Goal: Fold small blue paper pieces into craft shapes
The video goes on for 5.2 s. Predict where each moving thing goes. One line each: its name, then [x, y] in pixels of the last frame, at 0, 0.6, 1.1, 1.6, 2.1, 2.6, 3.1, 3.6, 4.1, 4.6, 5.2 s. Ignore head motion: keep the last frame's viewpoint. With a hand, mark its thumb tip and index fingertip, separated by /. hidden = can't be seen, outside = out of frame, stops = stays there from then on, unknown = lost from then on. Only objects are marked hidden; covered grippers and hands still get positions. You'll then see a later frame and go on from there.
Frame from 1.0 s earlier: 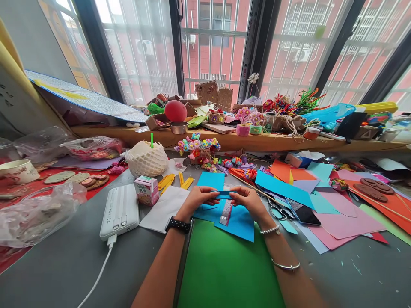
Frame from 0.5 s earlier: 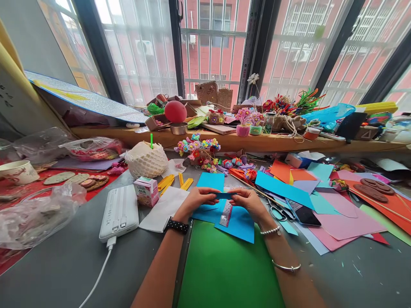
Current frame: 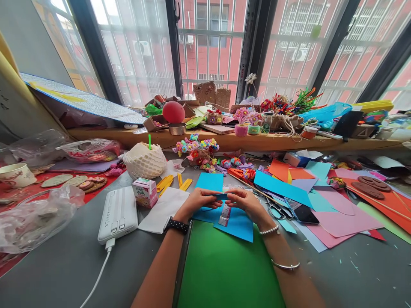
narrow folded blue paper strip: [222, 197] [223, 197] [223, 193] [221, 192] [223, 192] [225, 191] [225, 190] stops
left hand: [221, 199]/[223, 195] [222, 199]/[222, 195] [220, 191]/[219, 195] [219, 190]/[220, 187] [221, 194]/[222, 190] [222, 194]/[222, 192] [221, 192]/[219, 193] [219, 193]/[217, 192] [221, 190]/[216, 191] [220, 190]/[213, 190] [219, 189]/[216, 184]
right hand: [229, 196]/[226, 194] [226, 199]/[224, 194] [225, 199]/[223, 191] [226, 197]/[224, 194] [228, 196]/[225, 192] [230, 195]/[228, 192] [231, 194]/[230, 192] [231, 195]/[230, 192] [233, 191]/[232, 189] [234, 190]/[233, 190] [234, 190]/[235, 181]

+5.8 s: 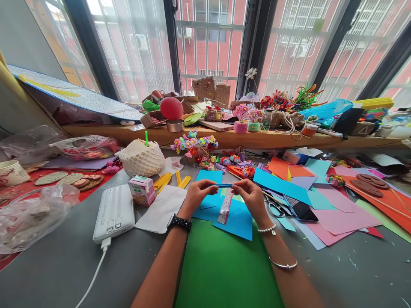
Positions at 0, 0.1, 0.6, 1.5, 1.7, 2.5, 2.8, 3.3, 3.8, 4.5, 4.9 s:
left hand: [219, 187]/[217, 185] [219, 188]/[217, 187] [217, 191]/[217, 188] [215, 190]/[214, 192] [219, 194]/[218, 191] [222, 194]/[220, 197] [221, 193]/[221, 196] [222, 195]/[223, 197] [222, 194]/[223, 196] [220, 189]/[219, 192] [223, 195]/[223, 195]
right hand: [235, 186]/[234, 186] [233, 188]/[233, 187] [232, 191]/[230, 189] [234, 190]/[233, 189] [232, 191]/[232, 191] [229, 194]/[228, 191] [232, 190]/[231, 188] [231, 193]/[229, 190] [231, 191]/[230, 192] [233, 189]/[232, 190] [229, 193]/[228, 194]

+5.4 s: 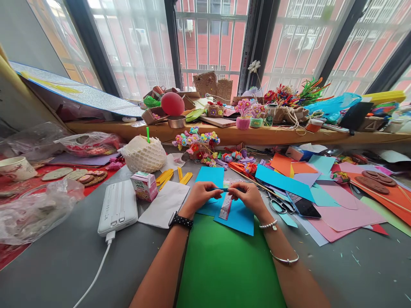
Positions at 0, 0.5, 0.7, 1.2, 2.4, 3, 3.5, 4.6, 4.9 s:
left hand: [224, 191]/[221, 194] [222, 188]/[219, 191] [221, 186]/[218, 191] [223, 186]/[223, 187] [224, 190]/[221, 190] [224, 191]/[224, 190] [225, 193]/[223, 193] [221, 184]/[222, 184] [223, 185]/[222, 185]
right hand: [229, 190]/[228, 192] [230, 188]/[230, 191] [231, 187]/[231, 189] [229, 189]/[228, 188] [227, 191]/[224, 189] [230, 190]/[225, 187] [227, 194]/[224, 191] [230, 187]/[228, 184] [231, 185]/[229, 186]

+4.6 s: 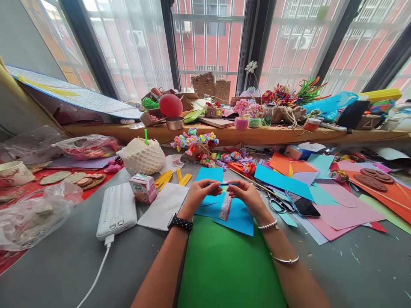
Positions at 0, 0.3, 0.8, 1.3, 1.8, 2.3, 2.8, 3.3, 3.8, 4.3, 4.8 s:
narrow folded blue paper strip: [224, 184] [224, 186] [225, 185] [226, 185] [226, 187] [225, 189] [225, 192] [232, 180] [241, 177] stops
small blue paper rectangle: [211, 199] [211, 199] [211, 199] [211, 199] [211, 199] [211, 199] [211, 199] [211, 199] [215, 190] [210, 181] [217, 183]
left hand: [221, 185]/[221, 185] [222, 186]/[221, 186] [221, 185]/[221, 186] [223, 186]/[224, 184] [224, 187]/[224, 188] [223, 187]/[224, 190] [223, 191]/[223, 194] [212, 182]/[211, 179] [217, 195]/[215, 183] [199, 170]/[204, 171] [206, 173]/[210, 173]
right hand: [230, 187]/[228, 185] [230, 186]/[229, 187] [233, 187]/[231, 183] [233, 184]/[232, 184] [231, 186]/[229, 184] [229, 188]/[228, 189] [226, 193]/[225, 195] [243, 184]/[237, 179] [225, 198]/[228, 183] [229, 185]/[230, 174] [228, 187]/[224, 184]

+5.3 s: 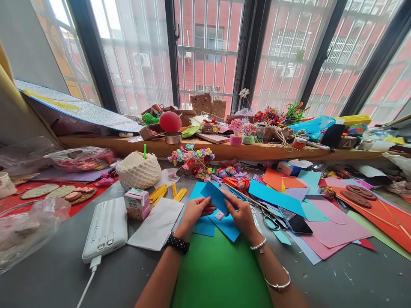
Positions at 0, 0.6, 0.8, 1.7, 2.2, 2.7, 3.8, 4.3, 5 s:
small blue paper rectangle: [215, 198] [214, 200] [211, 198] [223, 212] [219, 207] [218, 206] [217, 202] [218, 202] [216, 209]
left hand: [214, 198]/[212, 204] [211, 195]/[213, 200] [211, 196]/[210, 201] [224, 209]/[221, 214] [221, 204]/[218, 208] [220, 202]/[217, 206] [217, 198]/[214, 204] [217, 200]/[213, 205] [217, 206]/[218, 209]
right hand: [226, 202]/[221, 191] [225, 210]/[212, 197] [222, 212]/[210, 199] [223, 201]/[222, 206] [222, 201]/[224, 208] [221, 203]/[221, 209] [223, 202]/[222, 207] [224, 202]/[223, 205] [221, 207]/[219, 209]

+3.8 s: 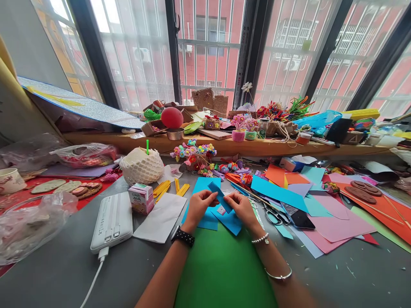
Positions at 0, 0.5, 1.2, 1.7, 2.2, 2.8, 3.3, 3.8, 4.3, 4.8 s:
left hand: [219, 193]/[216, 199] [220, 196]/[215, 201] [219, 202]/[220, 204] [214, 196]/[215, 199] [215, 197]/[215, 201] [218, 201]/[219, 202] [219, 201]/[220, 203] [206, 190]/[208, 189] [215, 197]/[215, 198] [217, 201]/[219, 202]
right hand: [225, 198]/[225, 202] [226, 197]/[225, 200] [223, 202]/[221, 204] [234, 194]/[231, 192] [229, 196]/[228, 198] [226, 198]/[224, 200] [224, 201]/[223, 202] [233, 195]/[231, 196] [232, 196]/[229, 197] [226, 199]/[224, 199]

